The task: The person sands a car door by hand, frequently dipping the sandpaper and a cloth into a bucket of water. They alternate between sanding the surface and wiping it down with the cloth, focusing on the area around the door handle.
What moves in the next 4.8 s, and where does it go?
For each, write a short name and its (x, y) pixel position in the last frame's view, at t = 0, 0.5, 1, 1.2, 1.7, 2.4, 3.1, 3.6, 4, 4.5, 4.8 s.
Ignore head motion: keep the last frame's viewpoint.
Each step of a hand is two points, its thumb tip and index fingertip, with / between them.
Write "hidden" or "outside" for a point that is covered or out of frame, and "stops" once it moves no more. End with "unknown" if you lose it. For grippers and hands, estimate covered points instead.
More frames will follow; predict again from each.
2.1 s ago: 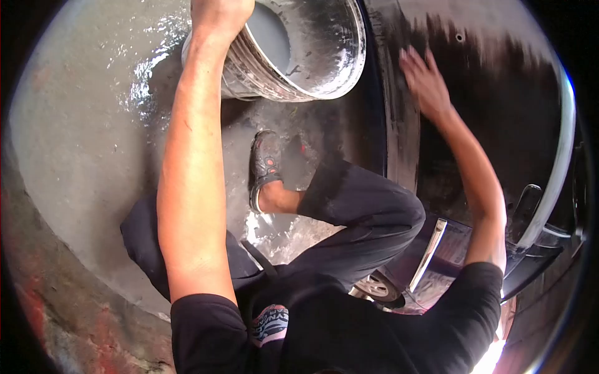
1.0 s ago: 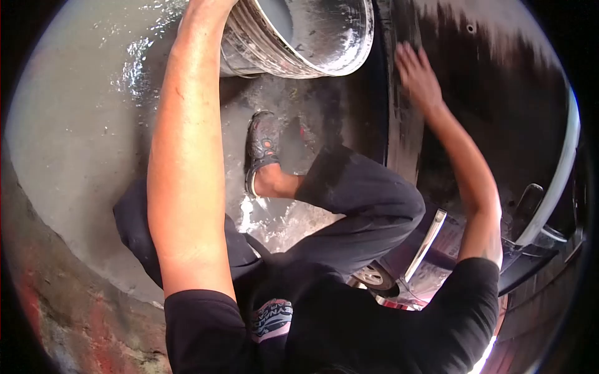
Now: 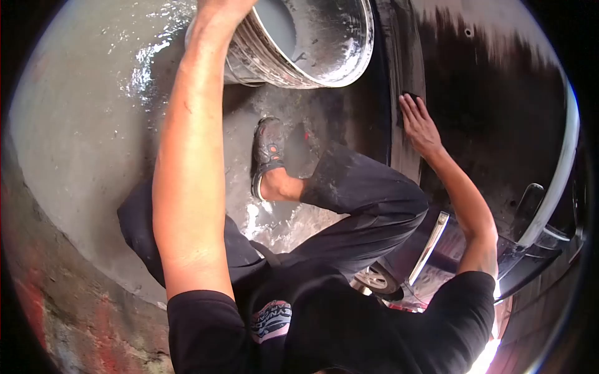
white plastic bucket: (298, 36) (300, 40) (303, 37) (301, 38) (301, 37) (322, 14) (325, 12) (338, 11) (334, 19) outside (349, 26)
dark sandpaper piece: (409, 103) (409, 111) (404, 114) (391, 21) (398, 21) (405, 118) (348, 28) (352, 29) (360, 32) (363, 33) (365, 34)
yellow-green cloth: hidden hidden hidden hidden hidden hidden hidden hidden outside outside (381, 86)
left hand: outside outside outside outside outside outside (252, 46)/(264, 21) (224, 73)/(228, 71) outside (402, 7)/(404, 3) (425, 121)/(426, 116)
right hand: (410, 118)/(404, 97) (414, 118)/(407, 97) (410, 118)/(402, 99) (401, 45)/(394, 25) (405, 51)/(398, 28) (406, 129)/(404, 108) (343, 41)/(345, 29) (348, 45)/(354, 30) (350, 48)/(362, 32) (351, 49)/(363, 36) (357, 48)/(363, 35)

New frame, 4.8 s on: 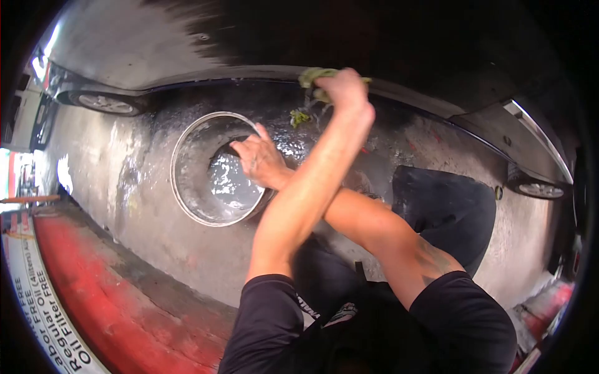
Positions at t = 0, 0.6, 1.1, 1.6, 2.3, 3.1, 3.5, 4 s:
white plastic bucket: (223, 170) (216, 169) (219, 164) (231, 166) (207, 162) (217, 175) (217, 179) (221, 186)
dark sandpaper piece: (234, 145) (235, 147) (234, 146) (238, 144) (235, 148) (232, 152) (255, 170) (200, 118)
yellow-green cloth: (320, 81) (322, 81) (273, 80) (446, 118) (265, 85) (223, 200) stops
left hand: (349, 72)/(342, 70) (329, 80)/(325, 71) (308, 79)/(305, 71) (459, 118)/(449, 111) (261, 79)/(259, 73) (192, 199)/(177, 191) (191, 208)/(178, 201) (187, 204)/(176, 198)
right hand: (244, 156)/(236, 145) (245, 158)/(234, 143) (245, 158)/(237, 144) (246, 155)/(238, 143) (243, 158)/(239, 147) (242, 160)/(229, 147) (253, 164)/(254, 162) (210, 119)/(193, 113)

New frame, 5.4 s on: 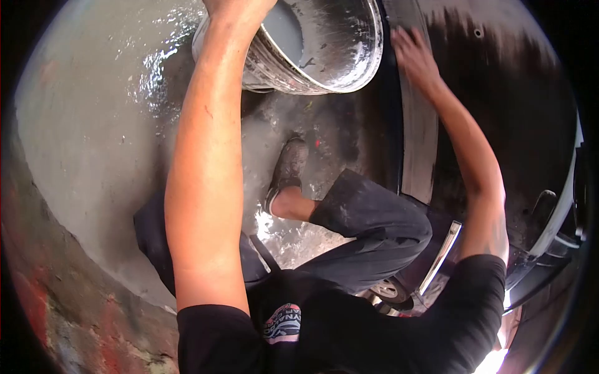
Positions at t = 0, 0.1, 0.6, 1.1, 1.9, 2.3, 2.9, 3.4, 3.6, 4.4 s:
white plastic bucket: (304, 43) (307, 44) (304, 41) (298, 36) (299, 28) (299, 21) (316, 20) (311, 34) stops
dark sandpaper piece: (400, 39) (397, 18) (405, 25) (413, 53) (393, 0) outside (423, 70) (427, 100) (419, 24) (421, 75)
right hand: (408, 65)/(398, 43) (402, 43)/(395, 22) (408, 48)/(403, 26) (412, 67)/(407, 44) (400, 26)/(388, 5) outside (423, 88)/(419, 64) (429, 110)/(423, 86) (419, 54)/(412, 30) (425, 92)/(418, 69)

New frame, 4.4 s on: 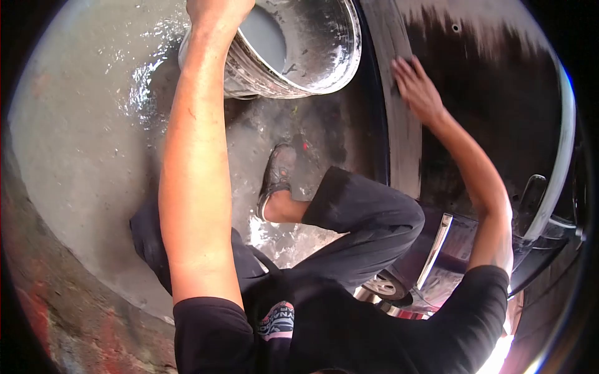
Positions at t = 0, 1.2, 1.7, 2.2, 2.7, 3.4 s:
dark sandpaper piece: (401, 73) (415, 70) (411, 52) (402, 23) (398, 11) (402, 116)
right hand: (405, 90)/(397, 67) (415, 82)/(408, 60) (415, 69)/(405, 46) (411, 51)/(397, 26) (402, 33)/(394, 12) (401, 123)/(396, 105)

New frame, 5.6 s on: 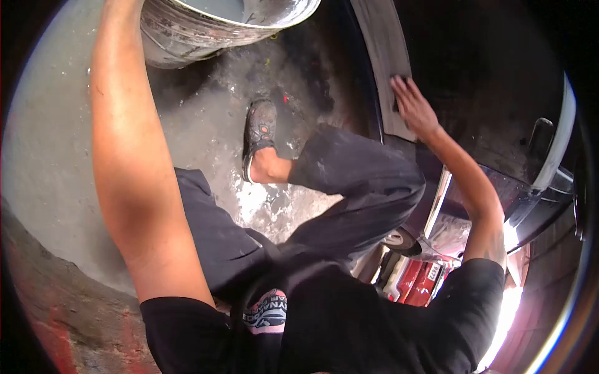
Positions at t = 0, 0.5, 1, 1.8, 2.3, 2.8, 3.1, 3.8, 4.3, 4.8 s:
white plastic bucket: hidden hidden (226, 20) (216, 21) (212, 22) (219, 20) (223, 18) outside outside outside
dark sandpaper piece: hidden hidden (401, 100) (408, 102) (413, 103) (407, 73) (403, 99) (377, 44) outside outside

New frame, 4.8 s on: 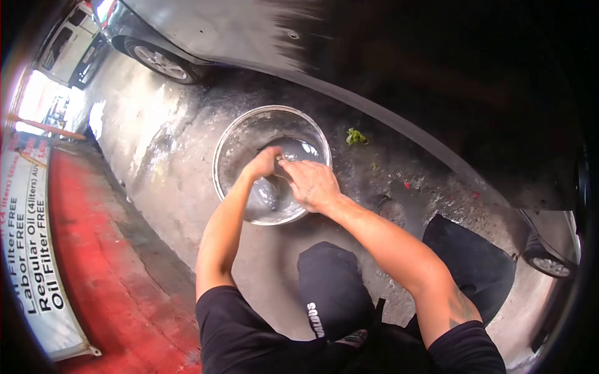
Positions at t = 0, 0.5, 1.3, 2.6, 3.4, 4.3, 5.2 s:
white plastic bucket: (271, 164) (266, 161) (271, 166) (266, 172) (265, 176) (267, 165) (252, 177)
dark sandpaper piece: (280, 162) (281, 164) (284, 168) (285, 170) (288, 179) (291, 200) (246, 64)
yellow-green cloth: hidden (276, 95) (461, 136) (254, 151) hidden (271, 189) (271, 189)
left hand: (282, 169)/(284, 161) (275, 61)/(275, 56) (461, 127)/(453, 116) (248, 169)/(234, 142) (237, 202)/(209, 192) (232, 209)/(211, 195) (214, 168)/(214, 161)
right hand: (291, 183)/(284, 163) (295, 185)/(292, 169) (294, 183)/(286, 166) (290, 180)/(280, 163) (294, 186)/(292, 178) (288, 207)/(287, 207) (259, 69)/(244, 70)

